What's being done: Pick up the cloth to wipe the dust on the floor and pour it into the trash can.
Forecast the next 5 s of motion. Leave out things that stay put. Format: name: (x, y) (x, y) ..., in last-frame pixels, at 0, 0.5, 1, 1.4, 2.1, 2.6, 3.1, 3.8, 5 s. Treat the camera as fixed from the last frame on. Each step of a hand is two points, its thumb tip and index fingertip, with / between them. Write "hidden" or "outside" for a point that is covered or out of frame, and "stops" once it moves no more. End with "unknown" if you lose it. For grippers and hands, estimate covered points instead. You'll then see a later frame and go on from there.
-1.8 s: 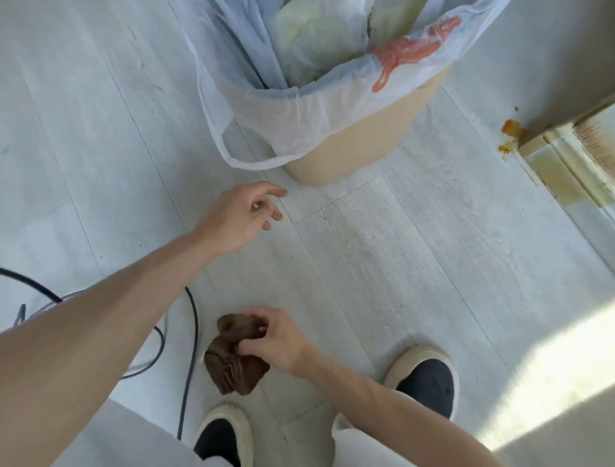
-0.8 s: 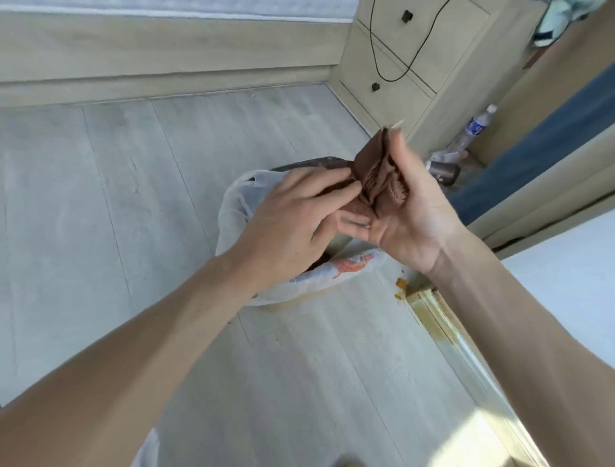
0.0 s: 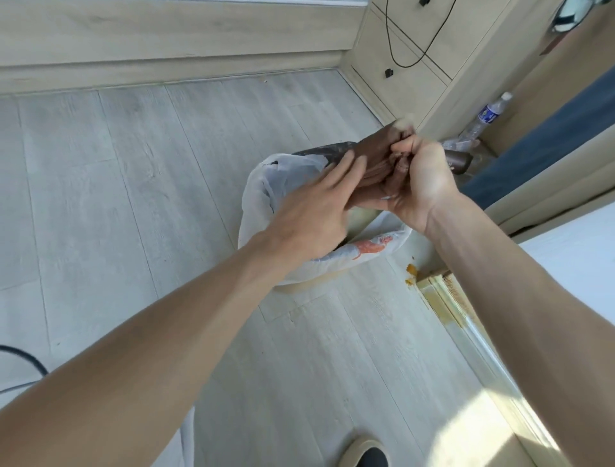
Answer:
brown cloth: (377, 162) (381, 165) (384, 179) (421, 172) outside outside (394, 306) (268, 348) (451, 446)
left hand: (334, 208)/(358, 165) (338, 179)/(367, 118) (359, 178)/(353, 123) (421, 185)/(412, 164) (430, 360)/(457, 352) (395, 359)/(409, 352) (354, 312)/(374, 297) (362, 287)/(373, 262) (455, 303)/(454, 283)
right hand: (394, 157)/(368, 157) (393, 154)/(386, 156) (396, 162)/(377, 169) (405, 177)/(407, 169) outside outside (379, 325)/(389, 303) (259, 374)/(251, 343) outside/(455, 438)

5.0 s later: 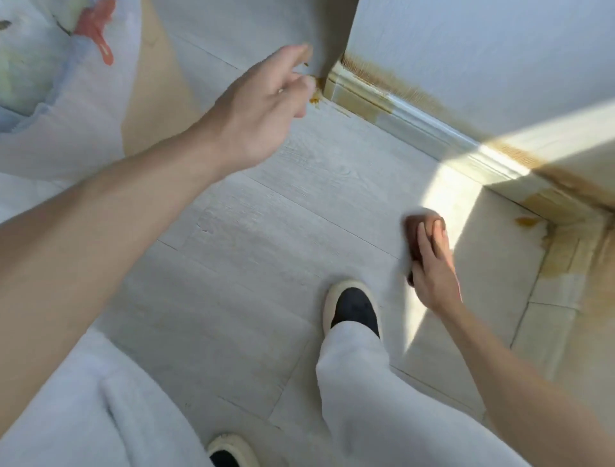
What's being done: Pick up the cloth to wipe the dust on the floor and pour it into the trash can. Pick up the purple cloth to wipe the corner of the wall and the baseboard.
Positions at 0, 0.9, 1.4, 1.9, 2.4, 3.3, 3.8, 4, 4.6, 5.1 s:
brown cloth: (421, 237) (476, 307) (453, 187) (267, 218) (499, 319) hidden hidden hidden hidden hidden
left hand: (306, 77)/(307, 47) (413, 113)/(423, 82) (347, 80)/(360, 53) (275, 60)/(284, 40) (563, 116)/(601, 105) unknown
right hand: (421, 263)/(422, 227) (451, 325)/(479, 299) (431, 205)/(454, 181) (271, 239)/(245, 221) (508, 337)/(498, 275) unknown

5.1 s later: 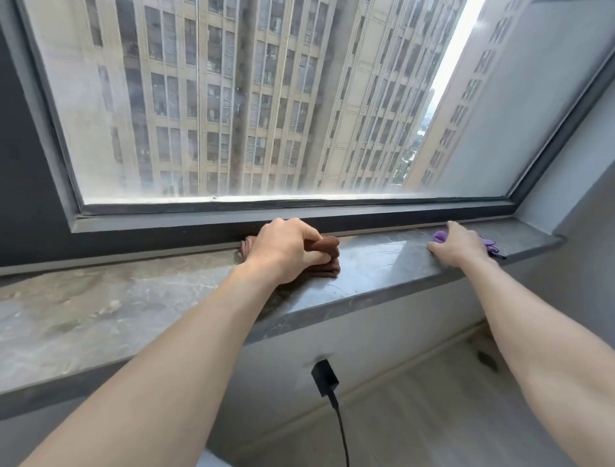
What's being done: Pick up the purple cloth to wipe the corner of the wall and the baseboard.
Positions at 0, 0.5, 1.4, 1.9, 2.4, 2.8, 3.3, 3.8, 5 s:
brown cloth: (312, 256) (288, 261) hidden hidden hidden hidden hidden hidden hidden
purple cloth with black trim: (480, 246) (389, 227) hidden hidden hidden hidden hidden hidden hidden
left hand: (331, 248)/(327, 244) (296, 259)/(304, 247) unknown
right hand: (429, 244)/(438, 244) (386, 221)/(387, 224) unknown

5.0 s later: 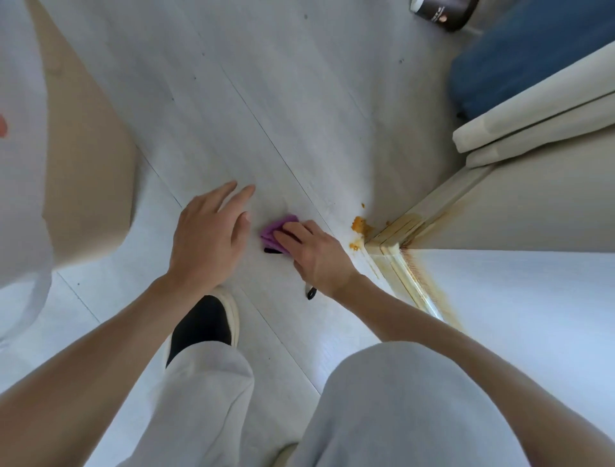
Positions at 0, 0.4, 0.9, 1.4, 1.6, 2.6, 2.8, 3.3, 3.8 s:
purple cloth with black trim: (281, 236) (376, 126) (300, 175) (363, 141) (402, 158) (363, 195) (357, 197) (367, 187) (331, 216)
left hand: (242, 213)/(246, 187) (244, 208)/(249, 185) (238, 207)/(244, 188) (234, 210)/(241, 187) (232, 210)/(238, 186) (251, 219)/(252, 192) (253, 222)/(255, 194) (265, 224)/(267, 197) (268, 229)/(273, 203)
right hand: (299, 253)/(280, 234) (386, 138)/(375, 117) (276, 194)/(285, 162) (383, 159)/(375, 139) (411, 176)/(414, 157) (376, 202)/(376, 196) (372, 206)/(373, 200) (385, 196)/(380, 183) (354, 219)/(339, 217)

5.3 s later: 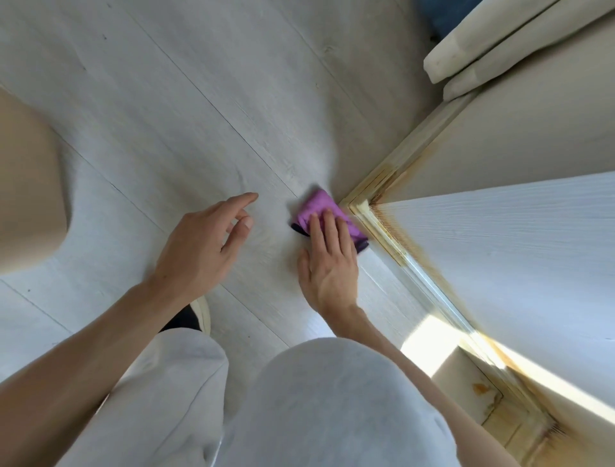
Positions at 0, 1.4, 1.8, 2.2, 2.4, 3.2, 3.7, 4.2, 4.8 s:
purple cloth with black trim: (325, 218) (254, 215) (281, 229) (281, 238) (263, 218) (397, 91) (366, 168) (364, 139) (402, 143)
left hand: (247, 217)/(253, 194) (227, 222)/(229, 197) (217, 207)/(228, 205) (278, 223)/(291, 229) (261, 208)/(255, 224) (371, 112)/(387, 97) (337, 172)/(364, 168) (335, 134)/(369, 118) (377, 142)/(410, 136)
right hand: (306, 251)/(317, 219) (277, 234)/(263, 215) (288, 225)/(279, 218) (295, 219)/(278, 220) (298, 224)/(293, 221) (293, 291)/(308, 238) (295, 293)/(308, 238) stops

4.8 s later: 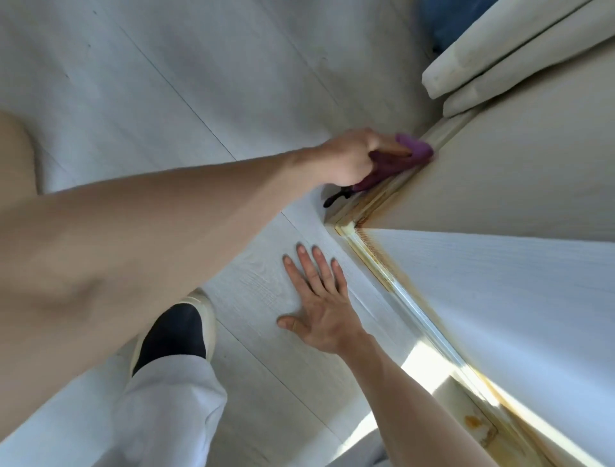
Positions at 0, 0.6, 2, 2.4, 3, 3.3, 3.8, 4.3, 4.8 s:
purple cloth with black trim: (394, 162) (390, 177) (363, 200) (362, 205) (356, 208) (333, 218) (324, 231) (355, 203) (340, 245)
left hand: (367, 160)/(403, 154) (393, 179)/(395, 180) (352, 209)/(362, 207) (356, 207)/(365, 201) (348, 214)/(357, 214) (336, 212)/(341, 206) (330, 221)/(334, 218) (347, 208)/(350, 205) (333, 224)/(332, 223)

